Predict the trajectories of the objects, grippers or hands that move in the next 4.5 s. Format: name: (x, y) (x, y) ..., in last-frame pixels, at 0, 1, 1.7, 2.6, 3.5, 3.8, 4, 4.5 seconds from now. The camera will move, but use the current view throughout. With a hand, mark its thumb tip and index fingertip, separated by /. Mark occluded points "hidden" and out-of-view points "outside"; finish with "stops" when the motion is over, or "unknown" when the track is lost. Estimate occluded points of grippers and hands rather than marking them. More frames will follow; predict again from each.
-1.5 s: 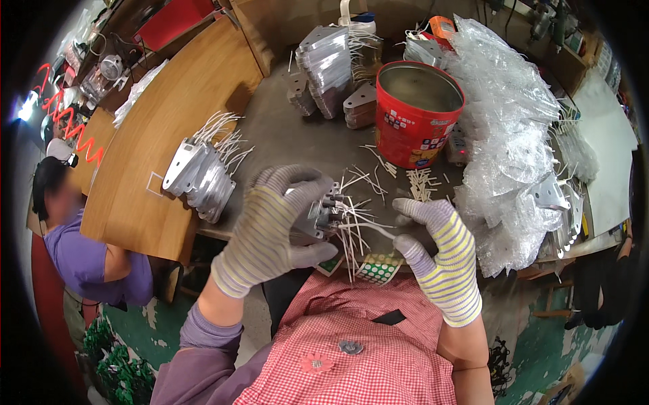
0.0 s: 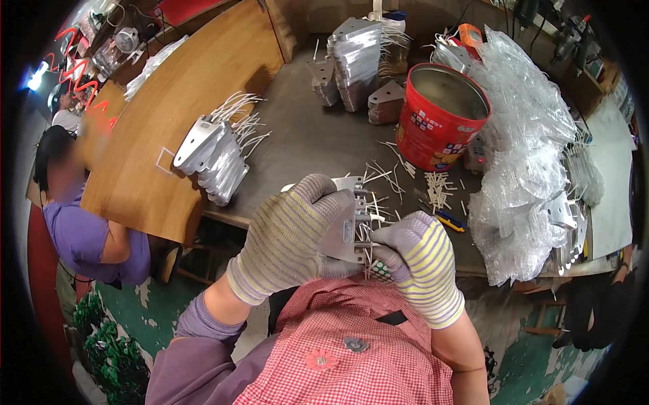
triangular metal plate with white wires: (338, 229) (218, 135) (199, 134) stops
triangular metal plate with white wires: hidden (326, 198) (335, 204) (345, 219) (307, 199) hidden hidden hidden
small white sleeve tube: hidden hidden hidden hidden hidden hidden (419, 223) (402, 223)
left hand: (349, 274)/(346, 200) (261, 137)/(248, 106) (352, 237)/(348, 172) (360, 255)/(361, 191) (325, 235)/(324, 171) (379, 228)/(386, 215) (380, 224)/(390, 212) (389, 231)/(389, 217)
right hand: (374, 255)/(379, 239) (419, 186)/(425, 179) (419, 168)/(419, 168) (401, 209)/(388, 203) (387, 216)/(393, 209) (433, 218)/(433, 210) (419, 230)/(423, 221) (407, 226)/(416, 223)

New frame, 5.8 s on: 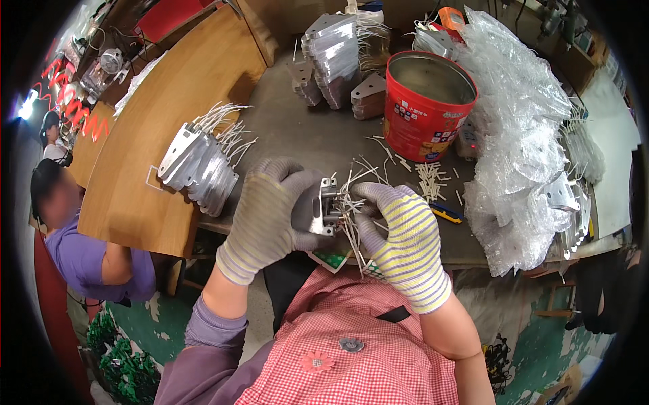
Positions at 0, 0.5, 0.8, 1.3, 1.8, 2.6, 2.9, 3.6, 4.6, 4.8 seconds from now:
triangular metal plate with white wires: (314, 208) (331, 238) (327, 248) (314, 206) hidden hidden hidden (314, 217) (330, 233) (331, 245)
left hand: (325, 238)/(314, 177) (350, 266)/(332, 201) (338, 279)/(339, 214) (331, 229)/(321, 185) (373, 217)/(375, 204) (377, 223)/(375, 212) (376, 227)/(376, 212) (344, 243)/(311, 179) (357, 267)/(340, 189) (349, 259)/(342, 193)
right hand: (365, 219)/(361, 191) (369, 226)/(374, 207) (383, 230)/(379, 224) (419, 178)/(427, 177) (406, 211)/(409, 201) (412, 220)/(423, 191) (402, 225)/(405, 209) (361, 220)/(365, 205) (372, 243)/(373, 226) (369, 247)/(372, 236)

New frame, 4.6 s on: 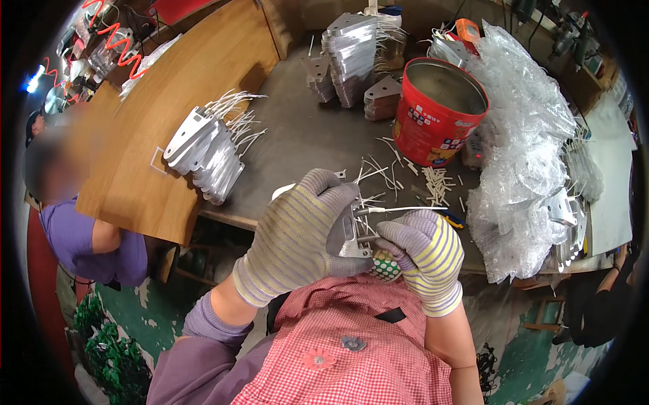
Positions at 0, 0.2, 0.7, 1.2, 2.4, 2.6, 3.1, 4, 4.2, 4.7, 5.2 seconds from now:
triangular metal plate with white wires: (343, 231) (343, 244) (196, 127) (184, 130) stops
triangular metal plate with white wires: (308, 195) (308, 195) (308, 195) (308, 195) hidden hidden hidden (341, 221) (342, 252) (347, 265) (357, 266)
left hand: (364, 267)/(355, 188) (356, 258)/(355, 193) (210, 123)/(193, 104) (277, 164)/(273, 133) (396, 220)/(394, 209) (396, 220)/(395, 209) (390, 223)/(392, 212) (349, 254)/(340, 193) (349, 282)/(353, 217) (354, 299)/(364, 226) (355, 265)/(373, 238)
right hand: (380, 244)/(384, 228) (377, 248)/(381, 237) (445, 192)/(448, 190) (417, 171)/(424, 171) (433, 216)/(439, 202) (427, 219)/(445, 190) (421, 225)/(422, 206) (382, 215)/(391, 195) (379, 243)/(379, 223) (382, 259)/(389, 232) (379, 260)/(389, 227)

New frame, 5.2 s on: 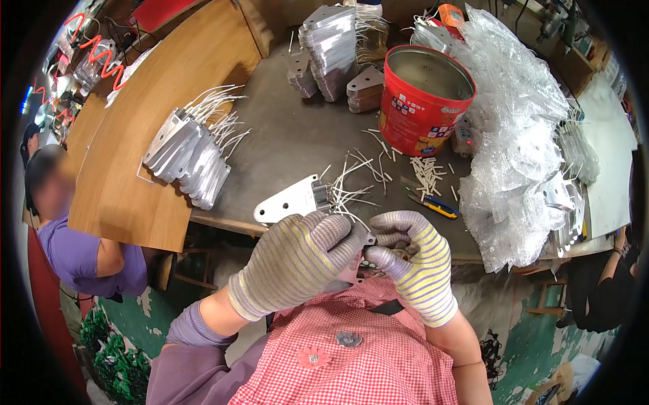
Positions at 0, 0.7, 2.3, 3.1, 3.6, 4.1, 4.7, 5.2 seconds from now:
triangular metal plate with white wires: (347, 261) (342, 249) (308, 254) (303, 220) (356, 227) (334, 186) (418, 214) (412, 233)
left hand: (344, 260)/(360, 232) (351, 279)/(353, 217) (323, 280)/(321, 208) (317, 219)/(312, 197) (392, 279)/(366, 162) (363, 204)/(349, 127) (408, 243)/(415, 142) (417, 207)/(428, 191)
right hand: (368, 254)/(376, 220) (373, 239)/(379, 211) (361, 247)/(361, 234) (375, 218)/(373, 207) (433, 184)/(411, 182) (473, 197)/(441, 183) (465, 207)/(457, 182) (486, 166)/(468, 152)

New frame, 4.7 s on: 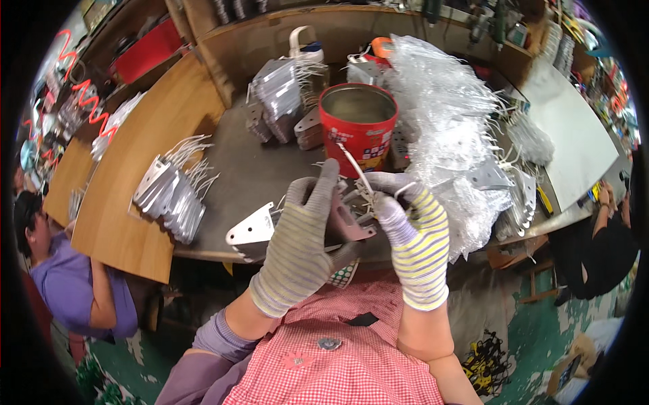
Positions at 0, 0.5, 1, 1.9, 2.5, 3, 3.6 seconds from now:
triangular metal plate with white wires: (345, 216) (350, 234) (334, 197) (524, 181) (506, 178) (474, 173) (474, 173)
triangular metal plate with white wires: (253, 227) (253, 227) (253, 227) (253, 227) (253, 227) (265, 233) (297, 270)
left hand: (350, 245)/(332, 161) (340, 209)/(361, 201) (327, 211)/(344, 185) (333, 232)/(341, 201) (241, 230)/(247, 216) (280, 258)/(263, 213) (297, 299)/(294, 241)
right hand: (375, 200)/(369, 184) (395, 167)/(381, 160) (400, 196)/(399, 220) (533, 190)/(538, 197) (546, 192)/(548, 182) (398, 230)/(396, 220) (315, 265)/(321, 252)

